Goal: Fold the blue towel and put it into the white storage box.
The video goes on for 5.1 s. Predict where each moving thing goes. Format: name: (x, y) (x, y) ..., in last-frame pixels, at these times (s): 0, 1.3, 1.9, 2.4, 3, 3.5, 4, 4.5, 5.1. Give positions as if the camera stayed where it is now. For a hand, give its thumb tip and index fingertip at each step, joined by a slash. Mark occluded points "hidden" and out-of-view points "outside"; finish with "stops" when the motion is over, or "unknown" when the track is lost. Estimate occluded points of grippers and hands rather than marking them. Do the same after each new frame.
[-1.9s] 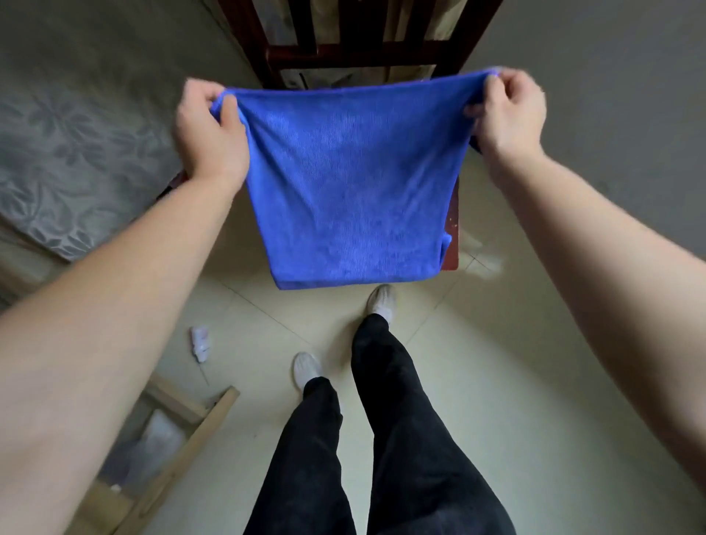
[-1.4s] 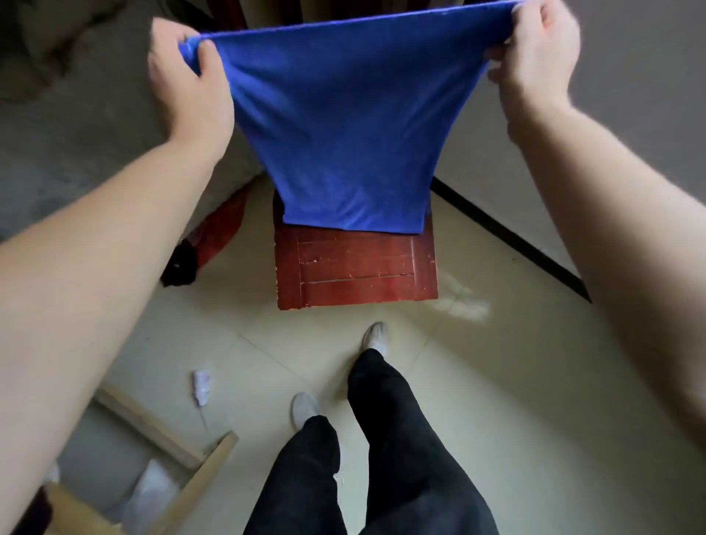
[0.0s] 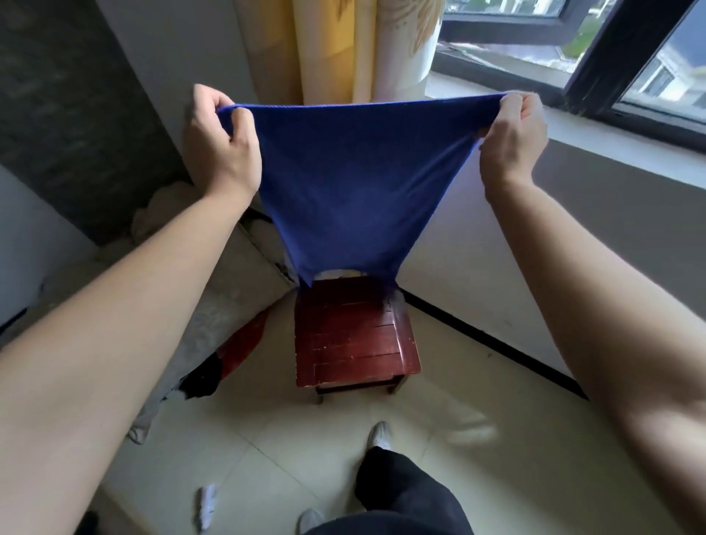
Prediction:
blue towel: (353, 185) (349, 328) (346, 333) (344, 333) (352, 319) (353, 315) (354, 337) (356, 341) (360, 333)
left hand: (233, 112)/(230, 114) (287, 351)/(290, 350) (292, 306)/(293, 307) (301, 311)/(297, 303) (308, 286)/(310, 283) (311, 302)/(314, 299) (310, 366)/(314, 362) (326, 359)/(319, 366) (361, 354)/(355, 312)
right hand: (512, 104)/(493, 115) (420, 324)/(412, 326) (391, 290)/(395, 295) (375, 298)/(377, 284) (392, 277)/(394, 273) (400, 295)/(403, 291) (414, 350)/(408, 348) (410, 349)/(406, 350) (399, 330)/(402, 332)

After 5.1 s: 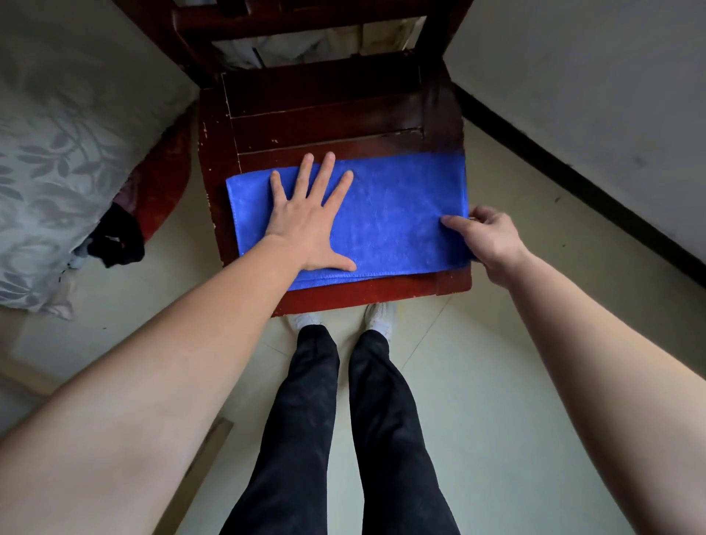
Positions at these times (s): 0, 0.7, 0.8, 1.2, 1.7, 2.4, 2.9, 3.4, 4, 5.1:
blue towel: (355, 218) (305, 219) (281, 215) (272, 231) (287, 233) (290, 220) (296, 219) (323, 237) hidden hidden
left hand: (358, 267)/(344, 167) (199, 203)/(190, 194) (178, 212)/(194, 211) (191, 215)/(206, 221) (229, 199)/(222, 184) (240, 175)/(233, 159) (264, 203)/(251, 204) (293, 230)/(292, 214) unknown
right hand: (443, 215)/(448, 216) (345, 201)/(353, 158) (289, 219)/(292, 179) (283, 254)/(276, 233) (313, 168)/(305, 147) (335, 166)/(344, 158) (334, 198)/(352, 201) (369, 229)/(366, 213) unknown

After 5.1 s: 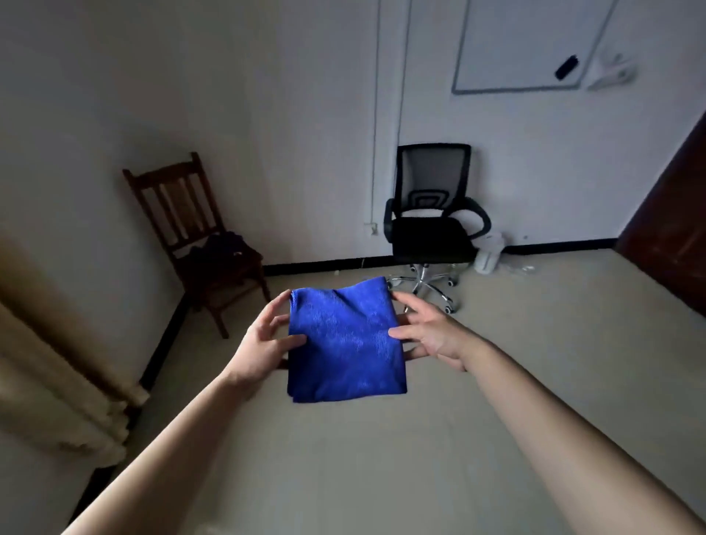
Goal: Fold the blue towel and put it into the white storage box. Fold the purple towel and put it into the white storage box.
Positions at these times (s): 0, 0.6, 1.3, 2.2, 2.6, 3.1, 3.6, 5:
blue towel: (345, 341) (551, 230) outside outside outside outside outside outside
left hand: (306, 337)/(295, 289) (519, 229)/(533, 201) outside outside outside outside outside outside
right hand: (391, 334)/(386, 296) (586, 256)/(599, 235) outside outside outside outside outside outside

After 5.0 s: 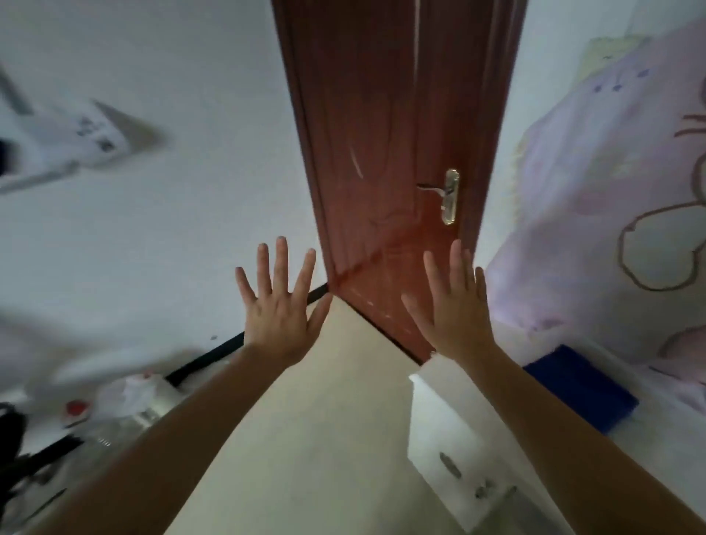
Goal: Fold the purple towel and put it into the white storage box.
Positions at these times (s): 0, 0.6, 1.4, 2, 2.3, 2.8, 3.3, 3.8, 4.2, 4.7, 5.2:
right hand: (407, 295)/(429, 256) outside unknown

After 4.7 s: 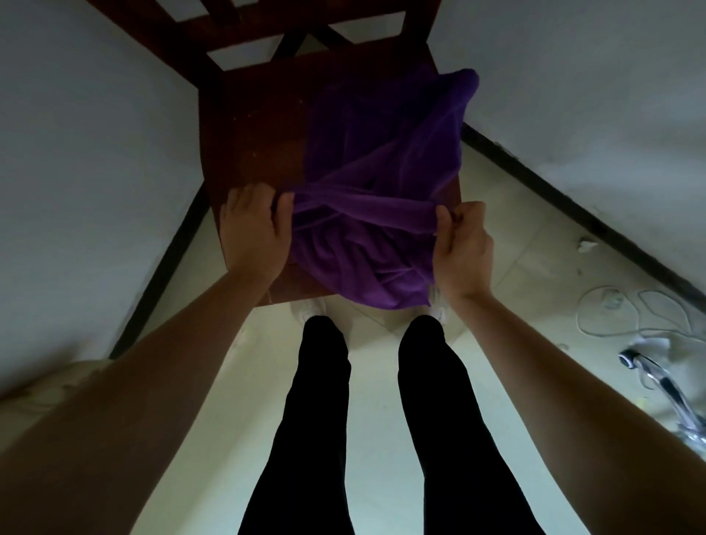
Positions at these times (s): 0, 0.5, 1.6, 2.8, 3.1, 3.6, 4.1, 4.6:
purple towel: (377, 199) (360, 190) (367, 207) hidden hidden hidden hidden outside
left hand: (285, 193)/(274, 207) (256, 128)/(212, 145) (284, 232)/(282, 204) unknown
right hand: (443, 209)/(452, 223) (500, 93)/(502, 102) (482, 160)/(473, 166) unknown

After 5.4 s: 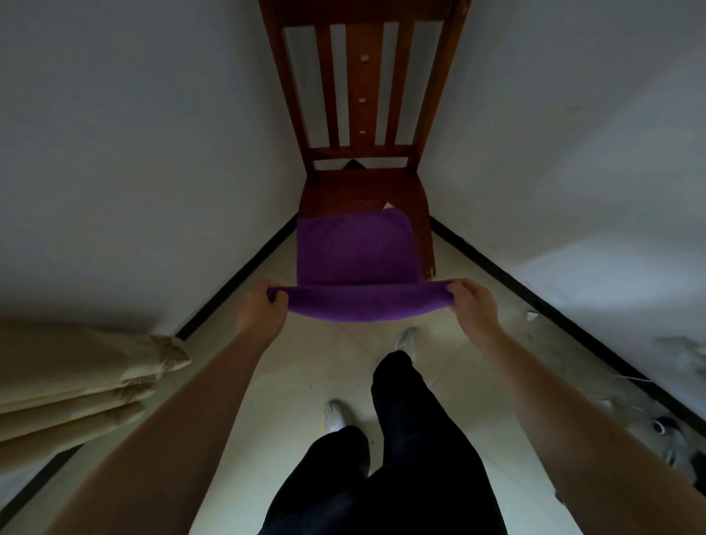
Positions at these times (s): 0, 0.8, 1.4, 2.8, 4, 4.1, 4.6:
purple towel: (357, 268) (356, 242) (355, 246) (360, 237) (363, 258) (362, 255) (362, 236)
left hand: (279, 292)/(281, 290) (297, 222)/(296, 224) (303, 222)/(307, 214) (303, 226)/(305, 223) (314, 238)/(316, 227) (312, 231)/(316, 222) (361, 252)/(363, 215)
right hand: (451, 286)/(439, 287) (405, 211)/(406, 219) (391, 221)/(387, 206) (410, 213)/(411, 210) (400, 234)/(406, 233) (403, 228)/(409, 230) (397, 211)/(411, 211)

